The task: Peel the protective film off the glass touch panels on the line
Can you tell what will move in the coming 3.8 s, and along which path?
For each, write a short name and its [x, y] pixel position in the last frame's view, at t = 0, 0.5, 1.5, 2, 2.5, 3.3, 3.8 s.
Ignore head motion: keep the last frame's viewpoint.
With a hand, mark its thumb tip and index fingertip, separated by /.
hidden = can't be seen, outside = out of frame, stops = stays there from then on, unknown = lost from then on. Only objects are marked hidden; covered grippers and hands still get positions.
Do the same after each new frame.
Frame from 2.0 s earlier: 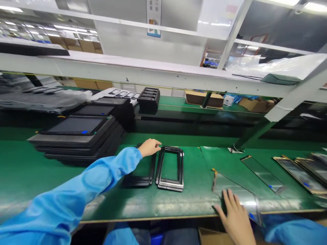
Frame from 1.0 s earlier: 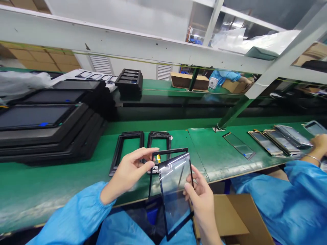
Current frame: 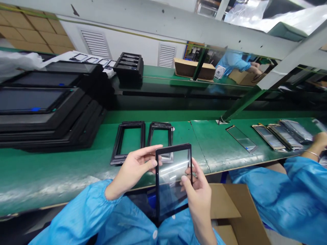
black-bordered glass touch panel: [174, 181] [172, 181] [166, 182] [167, 183] [166, 182] [157, 190] [164, 191]
black plastic bezel frame: [174, 182] [172, 181] [165, 183] [165, 184] [165, 183] [157, 191] [163, 192]
left hand: [160, 160]/[162, 146] [160, 161]/[161, 149] [154, 164]/[153, 155] [151, 165]/[146, 156] [149, 165]/[145, 155] [166, 173]/[176, 169] [160, 168]/[165, 163]
right hand: [184, 174]/[191, 160] [190, 170]/[198, 155] [196, 166]/[188, 172] [204, 168]/[195, 176] [202, 170]/[194, 168] [184, 173]/[177, 164] [193, 166]/[183, 176]

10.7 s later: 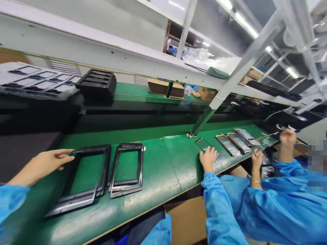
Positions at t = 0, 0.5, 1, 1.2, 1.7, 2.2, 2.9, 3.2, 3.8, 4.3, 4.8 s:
black-bordered glass touch panel: [207, 149] [183, 178] [157, 222] [149, 225] [148, 236] [144, 232] [139, 227] [132, 231] [132, 229] outside outside
black plastic bezel frame: [79, 178] [91, 202] outside outside [119, 244] [120, 229] [124, 230] [130, 232] [130, 229] outside outside
right hand: [198, 150]/[203, 146] [186, 192]/[184, 183] [169, 220]/[172, 205] [162, 222]/[166, 206] [161, 228]/[168, 202] [154, 226]/[162, 202] [150, 226]/[160, 201] [148, 227]/[158, 202] [148, 227]/[156, 202] [147, 203]/[146, 196] [127, 220]/[130, 202]

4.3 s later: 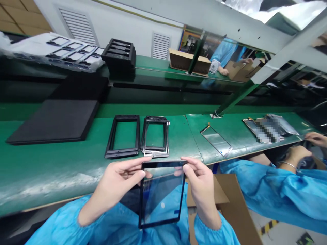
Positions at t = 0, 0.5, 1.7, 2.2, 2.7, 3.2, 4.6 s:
black-bordered glass touch panel: [163, 193] [159, 196] [155, 185] [149, 190] [156, 197] [157, 196] [158, 183]
black plastic bezel frame: [163, 193] [159, 196] [155, 185] [149, 190] [156, 197] [157, 196] [158, 183]
left hand: [147, 170]/[150, 158] [155, 180]/[164, 154] [149, 168]/[155, 157] [161, 172]/[171, 168] [153, 167]/[158, 167] [150, 170]/[155, 168] [158, 166]/[162, 163]
right hand: [182, 162]/[180, 157] [169, 170]/[167, 159] [183, 169]/[180, 167] [176, 170]/[167, 164] [184, 163]/[175, 175] [183, 166]/[174, 173] [184, 170]/[183, 168]

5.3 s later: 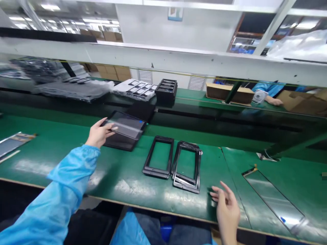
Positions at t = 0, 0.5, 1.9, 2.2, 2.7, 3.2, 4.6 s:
black-bordered glass touch panel: [123, 125] [121, 134] stops
black plastic bezel frame: [123, 125] [121, 134] stops
black-bordered glass touch panel: [274, 199] [274, 199] [200, 230] [198, 225] [197, 219] stops
black plastic bezel frame: [159, 157] [159, 157] [186, 208] [191, 214] [194, 218] [191, 219] [183, 219]
left hand: [115, 124]/[110, 119] [118, 129]/[115, 125] [179, 185]/[184, 172] [179, 187]/[184, 176] [182, 187]/[184, 173] [182, 189]/[183, 177] [177, 191]/[170, 178]

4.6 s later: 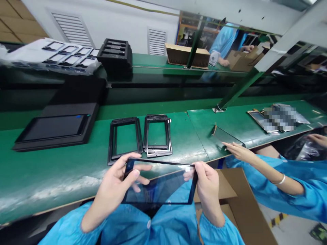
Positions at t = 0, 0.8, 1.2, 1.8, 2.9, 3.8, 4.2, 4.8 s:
black-bordered glass touch panel: [159, 182] [157, 187] [156, 194] [161, 194] [152, 188] [61, 104] stops
black plastic bezel frame: [159, 182] [157, 187] [156, 194] [161, 194] [152, 188] [61, 104] stops
black-bordered glass touch panel: [228, 141] [228, 141] [228, 141] [228, 141] [228, 141] [228, 141] [218, 146] [206, 164]
black plastic bezel frame: [125, 140] [125, 140] [125, 140] [125, 140] [125, 140] [125, 140] [123, 143] [135, 154]
left hand: [142, 165]/[136, 156] [159, 174]/[169, 167] [153, 164]/[157, 156] [156, 181]/[160, 156] [156, 173]/[164, 162] [41, 93]/[46, 94] [103, 117]/[104, 116] [117, 130]/[117, 120]
right hand: [196, 160]/[188, 170] [181, 172]/[177, 166] [190, 163]/[178, 167] [172, 171]/[166, 183] [174, 171]/[173, 162] [187, 147]/[189, 142] [205, 152]/[206, 145] [213, 168]/[214, 159]

